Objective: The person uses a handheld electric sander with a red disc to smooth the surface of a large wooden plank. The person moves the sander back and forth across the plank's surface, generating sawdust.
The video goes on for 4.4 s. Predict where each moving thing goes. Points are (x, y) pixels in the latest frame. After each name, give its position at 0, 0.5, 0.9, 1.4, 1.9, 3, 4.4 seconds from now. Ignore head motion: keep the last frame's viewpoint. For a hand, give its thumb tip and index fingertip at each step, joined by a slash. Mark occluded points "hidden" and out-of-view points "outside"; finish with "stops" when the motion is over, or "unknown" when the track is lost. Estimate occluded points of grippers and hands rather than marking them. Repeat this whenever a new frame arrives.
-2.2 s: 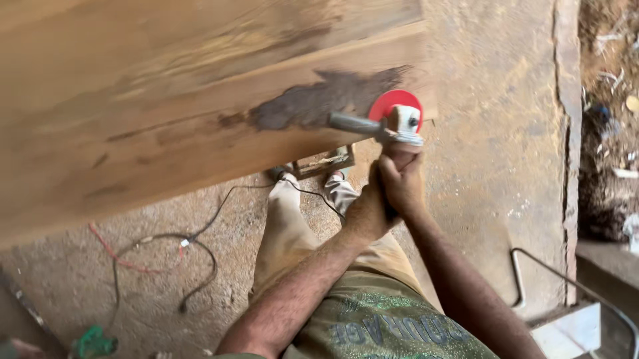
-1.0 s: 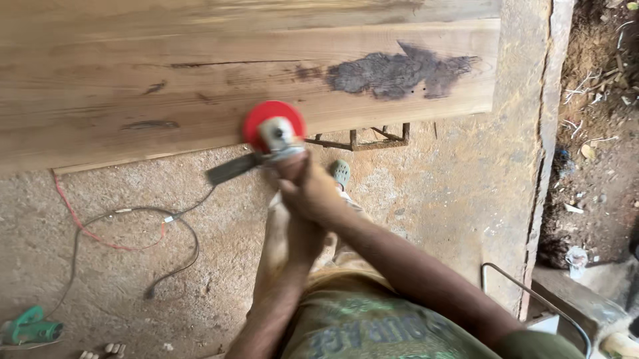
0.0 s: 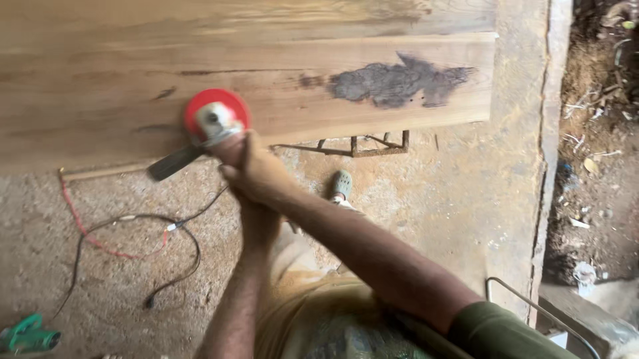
electric sander with red disc: (222, 133) (371, 117) (436, 129) (193, 128) (373, 108) (253, 104) (421, 126)
left hand: (281, 183)/(244, 163) (398, 186)/(370, 155) (433, 201)/(406, 159) (272, 167)/(230, 156) (395, 174)/(360, 139) (311, 167)/(281, 142) (434, 198)/(403, 160)
right hand: (227, 168)/(251, 139) (361, 149)/(385, 132) (412, 151)/(438, 140) (209, 164)/(232, 126) (363, 140)/(392, 123) (254, 141)/(273, 122) (403, 157)/(425, 143)

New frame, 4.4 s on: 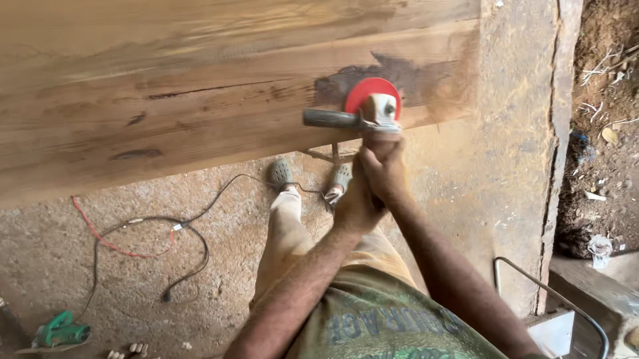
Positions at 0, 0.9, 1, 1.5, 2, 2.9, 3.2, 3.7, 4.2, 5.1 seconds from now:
electric sander with red disc: (379, 120) (382, 131) (398, 131) (261, 158) (407, 123) (385, 120) (424, 129) (271, 137) (403, 115) (448, 130)
left hand: (395, 194)/(363, 157) (406, 200)/(383, 177) (419, 201)/(392, 173) (333, 197)/(310, 179) (423, 196)/(396, 165) (400, 194)/(385, 174) (428, 200)/(404, 174) (330, 187)/(308, 165) (419, 185)/(387, 154) (449, 200)/(427, 172)
right hand: (365, 153)/(390, 136) (373, 167)/(404, 144) (386, 163)/(415, 145) (278, 187)/(293, 160) (393, 155)/(419, 137) (376, 155)/(401, 134) (406, 154)/(430, 143) (282, 170)/(301, 144) (389, 142)/(421, 129) (430, 156)/(452, 147)

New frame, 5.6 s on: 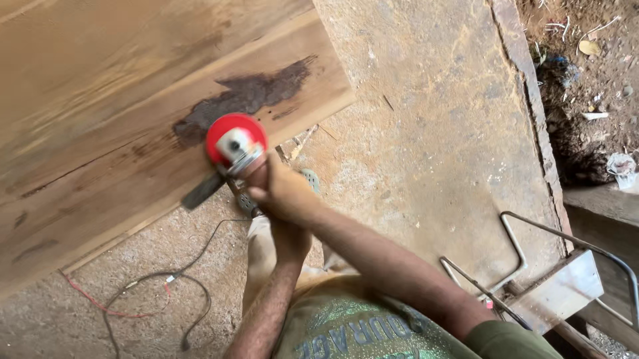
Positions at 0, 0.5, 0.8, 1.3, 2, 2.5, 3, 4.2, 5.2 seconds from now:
electric sander with red disc: (242, 157) (315, 118) (198, 170) (296, 116) (258, 104) (223, 113) (297, 61) (214, 109) (246, 117)
left hand: (305, 202)/(281, 184) (342, 184)/(318, 157) (272, 199)/(235, 188) (335, 183)/(314, 162) (312, 165)/(295, 151) (283, 164)/(252, 148) (321, 138)/(303, 121) (273, 177)/(249, 150) (286, 186)/(262, 158)
right hand: (258, 188)/(274, 159) (310, 151)/(332, 132) (215, 197)/(233, 163) (296, 153)/(321, 127) (263, 139)/(280, 111) (235, 147)/(257, 109) (281, 96)/(301, 71) (219, 150)/(240, 120) (245, 154)/(262, 124)

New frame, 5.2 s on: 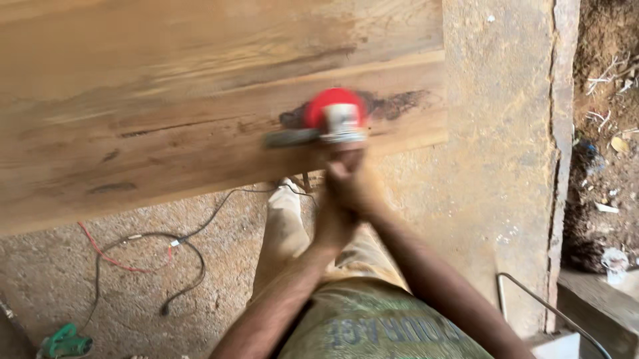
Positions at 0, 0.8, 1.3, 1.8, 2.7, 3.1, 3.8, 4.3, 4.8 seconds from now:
electric sander with red disc: (341, 131) (389, 140) (241, 145) (370, 110) (298, 117) (436, 115) (439, 136) (275, 137) (404, 71)
left hand: (359, 203)/(344, 172) (393, 207)/(370, 181) (307, 189)/(269, 171) (400, 175)/(362, 140) (353, 181)/(329, 154) (431, 181)/(419, 156) (423, 196)/(423, 164) (321, 189)/(307, 168) (402, 147)/(381, 129)
right hand: (333, 164)/(352, 141) (372, 167)/(405, 150) (255, 179)/(273, 142) (362, 142)/(391, 121) (309, 151)/(328, 126) (417, 137)/(437, 126) (417, 158)/(441, 143) (279, 170)/(303, 138) (373, 97)/(382, 68)

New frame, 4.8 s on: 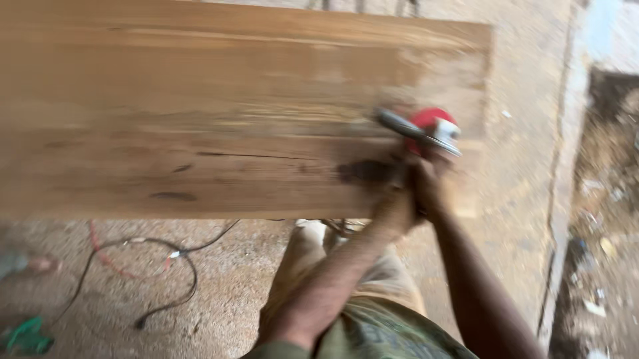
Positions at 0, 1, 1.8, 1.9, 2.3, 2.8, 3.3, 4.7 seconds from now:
electric sander with red disc: (438, 143) (309, 147) (317, 138) (273, 142) (319, 119) (403, 111) (175, 94) (232, 111)
left hand: (426, 207)/(408, 187) (358, 208)/(319, 179) (359, 204)/(339, 181) (337, 195)/(314, 174) (364, 181)/(343, 163) (411, 182)/(380, 145) (244, 144)/(216, 124) (294, 164)/(263, 144)
right hand: (408, 159)/(419, 136) (311, 177)/(336, 156) (310, 171)/(332, 152) (274, 174)/(291, 155) (316, 152)/(341, 135) (388, 137)/(416, 126) (186, 131)/(213, 104) (239, 146)/(265, 122)

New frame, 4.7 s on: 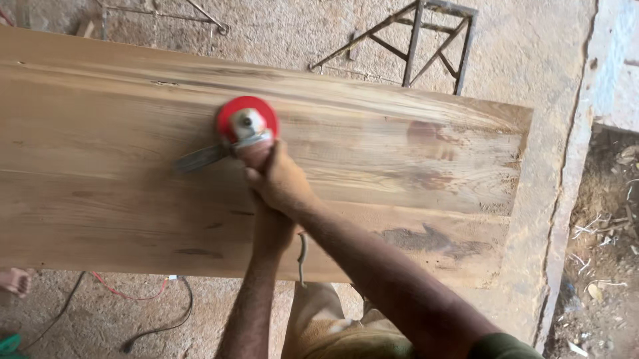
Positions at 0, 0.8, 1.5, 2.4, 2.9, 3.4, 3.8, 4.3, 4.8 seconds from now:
electric sander with red disc: (252, 136) (483, 156) (415, 136) (499, 149) (346, 144) (343, 152) (490, 173) (376, 134) (472, 163)
left hand: (310, 195)/(279, 170) (471, 219)/(448, 181) (434, 204)/(423, 177) (476, 201)/(464, 179) (368, 211)/(352, 183) (372, 216)/(345, 187) (473, 230)/(454, 202) (409, 189)/(394, 170) (464, 232)/(449, 197)
right hand: (256, 171)/(282, 148) (460, 171)/(476, 166) (404, 167)/(426, 151) (478, 167)/(497, 154) (338, 176)/(356, 164) (339, 184)/(360, 166) (466, 190)/(470, 175) (366, 164)/(392, 149) (452, 186)/(473, 179)

